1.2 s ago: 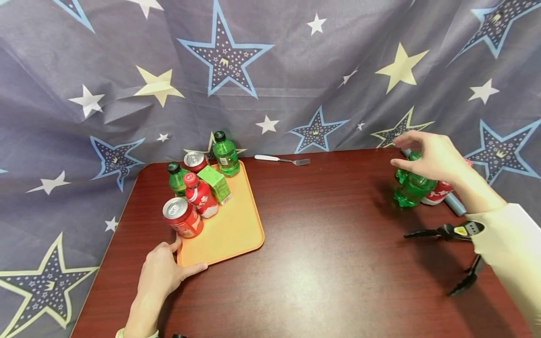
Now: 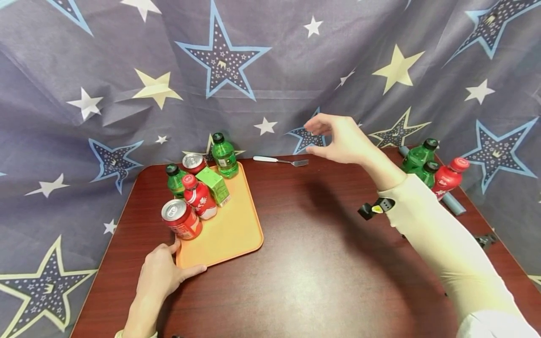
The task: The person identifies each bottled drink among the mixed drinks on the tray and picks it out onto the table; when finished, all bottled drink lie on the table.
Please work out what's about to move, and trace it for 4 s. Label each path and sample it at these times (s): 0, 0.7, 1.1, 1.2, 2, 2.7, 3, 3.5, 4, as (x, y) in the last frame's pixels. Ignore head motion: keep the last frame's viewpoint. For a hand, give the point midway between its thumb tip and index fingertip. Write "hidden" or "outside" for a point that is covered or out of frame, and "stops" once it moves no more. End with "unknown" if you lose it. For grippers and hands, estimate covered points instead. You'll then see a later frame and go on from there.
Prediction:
right hand: (301, 140) (272, 140) (258, 144) (255, 146) (233, 151) (224, 148) (219, 149) (215, 146) (214, 146)

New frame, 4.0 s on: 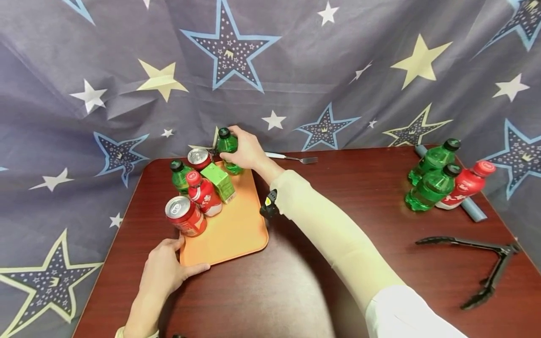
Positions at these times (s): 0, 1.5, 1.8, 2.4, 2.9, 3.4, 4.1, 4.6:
green soda bottle with black cap: (230, 152) (236, 163) (235, 163) (232, 154) (256, 132) (278, 126) (297, 117) (304, 121)
right hand: (219, 142) (225, 154) (225, 155) (223, 145) (244, 124) (267, 120) (286, 111) (293, 113)

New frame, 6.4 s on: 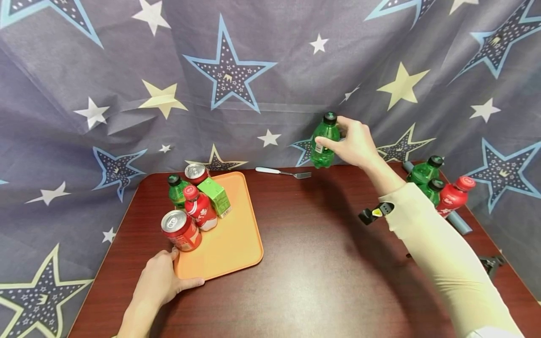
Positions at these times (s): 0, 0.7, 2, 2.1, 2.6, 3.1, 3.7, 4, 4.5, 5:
green soda bottle with black cap: (325, 142) (337, 145) (358, 149) (360, 150) (369, 152) (374, 154) (381, 155) (383, 157) (386, 160) (389, 163)
right hand: (316, 135) (327, 136) (349, 144) (351, 144) (364, 149) (374, 150) (379, 151) stops

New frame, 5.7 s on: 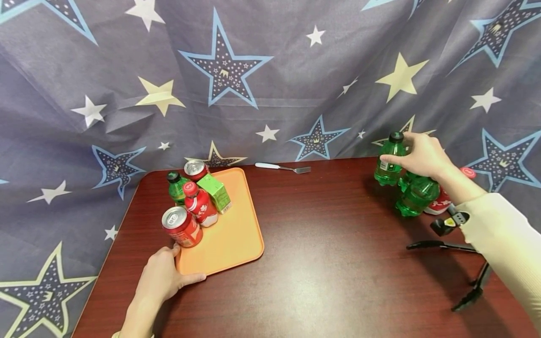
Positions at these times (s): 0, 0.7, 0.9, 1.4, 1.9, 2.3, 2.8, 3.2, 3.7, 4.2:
green soda bottle with black cap: (391, 161) (388, 164) (387, 166) (390, 171) (391, 173) (392, 175) (394, 176) stops
right hand: (381, 151) (382, 151) (381, 152) (382, 156) (382, 162) (384, 167) (387, 170) (388, 169) (387, 162) (375, 128)

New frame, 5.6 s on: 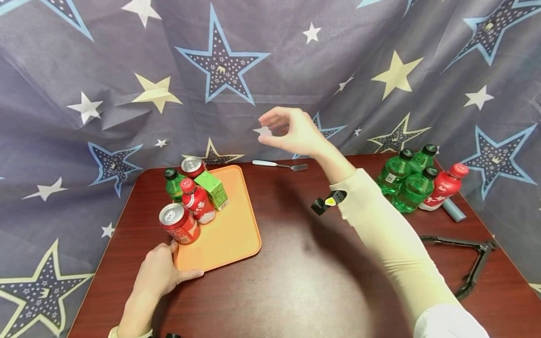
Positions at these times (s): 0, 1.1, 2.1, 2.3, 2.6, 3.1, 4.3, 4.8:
red and white drink bottle: (197, 202) (197, 202) (198, 202) (198, 202) (198, 201) (199, 189) (242, 159) (252, 158)
right hand: (254, 130) (187, 176) (179, 187) (179, 190) (180, 188) (182, 171) (227, 140) (238, 138)

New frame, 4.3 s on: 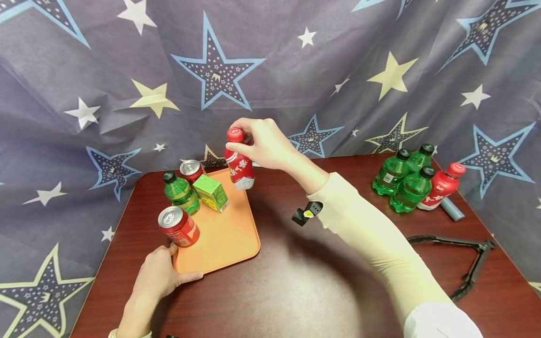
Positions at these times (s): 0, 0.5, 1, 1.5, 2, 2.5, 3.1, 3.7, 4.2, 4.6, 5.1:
red and white drink bottle: (239, 161) (250, 160) (263, 159) (271, 156) (287, 156) (316, 156) (347, 162) (367, 169) (373, 173) (380, 176) (388, 183)
right hand: (224, 141) (235, 139) (250, 140) (259, 136) (279, 136) (311, 134) (345, 140) (367, 148) (375, 151) (382, 156) (390, 164)

